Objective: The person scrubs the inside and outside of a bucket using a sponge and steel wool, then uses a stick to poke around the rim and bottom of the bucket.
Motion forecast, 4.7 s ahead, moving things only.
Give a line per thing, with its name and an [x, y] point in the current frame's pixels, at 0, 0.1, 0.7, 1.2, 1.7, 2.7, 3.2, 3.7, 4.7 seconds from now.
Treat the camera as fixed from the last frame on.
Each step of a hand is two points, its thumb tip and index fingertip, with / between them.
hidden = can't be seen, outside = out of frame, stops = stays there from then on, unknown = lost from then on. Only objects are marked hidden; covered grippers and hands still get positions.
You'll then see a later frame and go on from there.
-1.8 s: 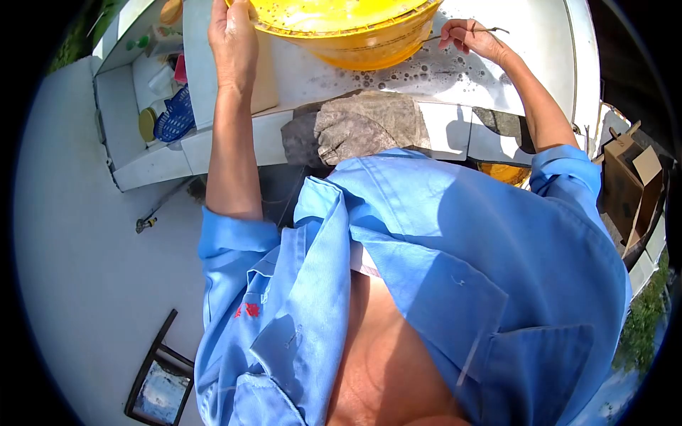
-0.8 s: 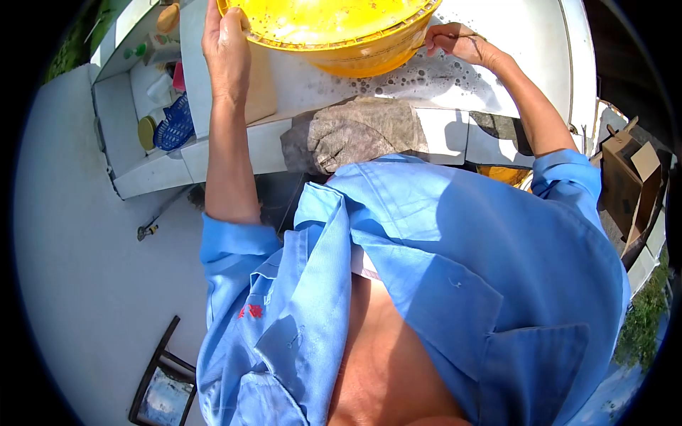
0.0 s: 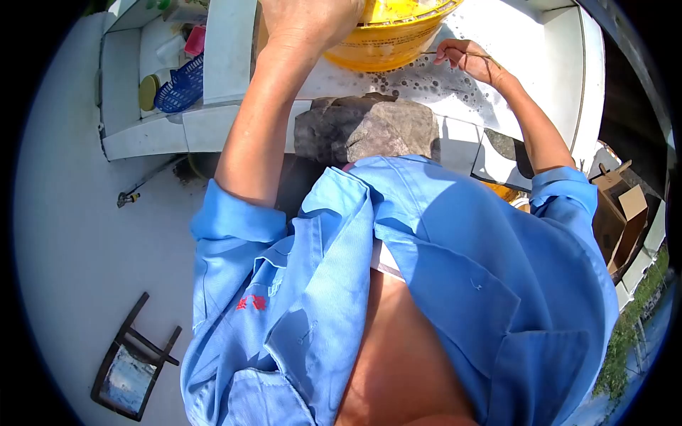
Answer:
yellow plastic bucket: [386, 31] [387, 31] [390, 36] [386, 35] [397, 36] [403, 39] [388, 39] [374, 43] [379, 32]
thin forked stick: [462, 53] [451, 59] [437, 66] [448, 67] [468, 61] [479, 54] [478, 50] [474, 57] [514, 77]
right hand: [442, 48]/[435, 55] [432, 54]/[425, 60] [418, 62]/[414, 68] [427, 63]/[421, 67] [450, 59]/[443, 64] [461, 51]/[451, 59] [459, 47]/[450, 55] [449, 55]/[440, 60] [506, 61]/[502, 62]

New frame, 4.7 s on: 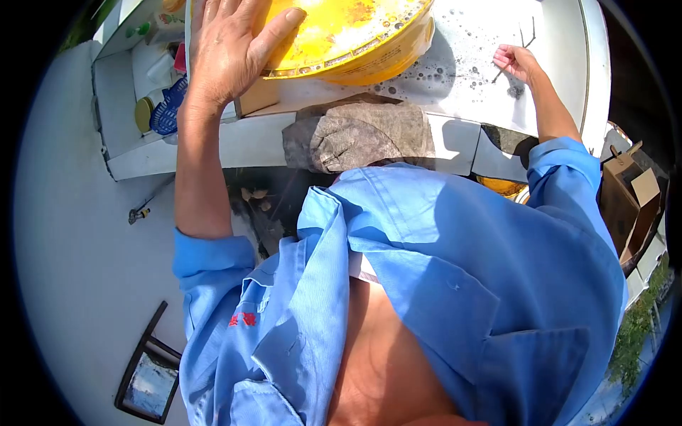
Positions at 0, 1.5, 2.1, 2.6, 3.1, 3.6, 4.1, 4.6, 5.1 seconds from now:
yellow plastic bucket: [343, 38] [301, 63] [297, 64] [306, 61] [309, 59] [309, 61] [315, 62] [322, 63] [336, 63]
thin forked stick: [514, 60] [441, 41] [448, 47] [465, 33] [458, 18] [462, 36] [445, 54] [461, 36] [451, 56]
left hand: [288, 12]/outside [205, 55]/[196, 12] [214, 42]/[205, 1] [233, 39]/outside [238, 37]/outside [239, 36]/outside unknown
right hand: [503, 43]/[499, 44] [402, 50]/[405, 63] [411, 51]/[411, 64] [428, 39]/[429, 53] [428, 27]/[427, 44] [431, 41]/[428, 54] [429, 55]/[425, 62] [428, 41]/[427, 53] [437, 52]/[429, 58]

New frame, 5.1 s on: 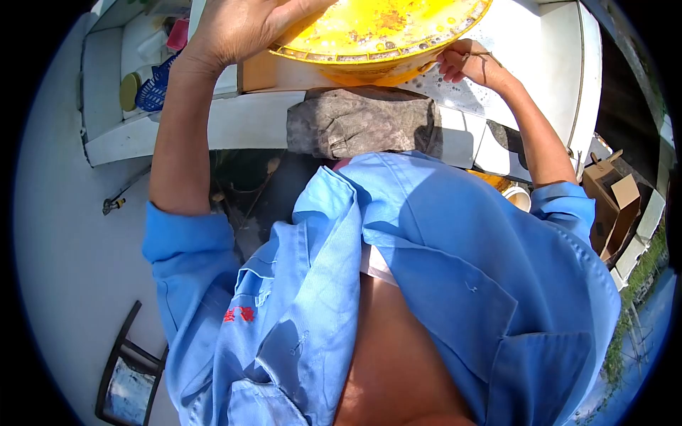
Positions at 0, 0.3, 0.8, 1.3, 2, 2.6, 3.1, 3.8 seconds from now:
thin forked stick: [460, 56] [464, 55] [491, 69] [467, 77] [456, 66] [475, 44] [488, 34] [480, 62]
right hand: [448, 51]/[439, 56] [446, 51]/[439, 59] [468, 55]/[456, 64] [446, 67]/[435, 74] [440, 58]/[431, 67] [455, 42]/[443, 49] [467, 30]/[455, 39] [458, 51]/[444, 57]

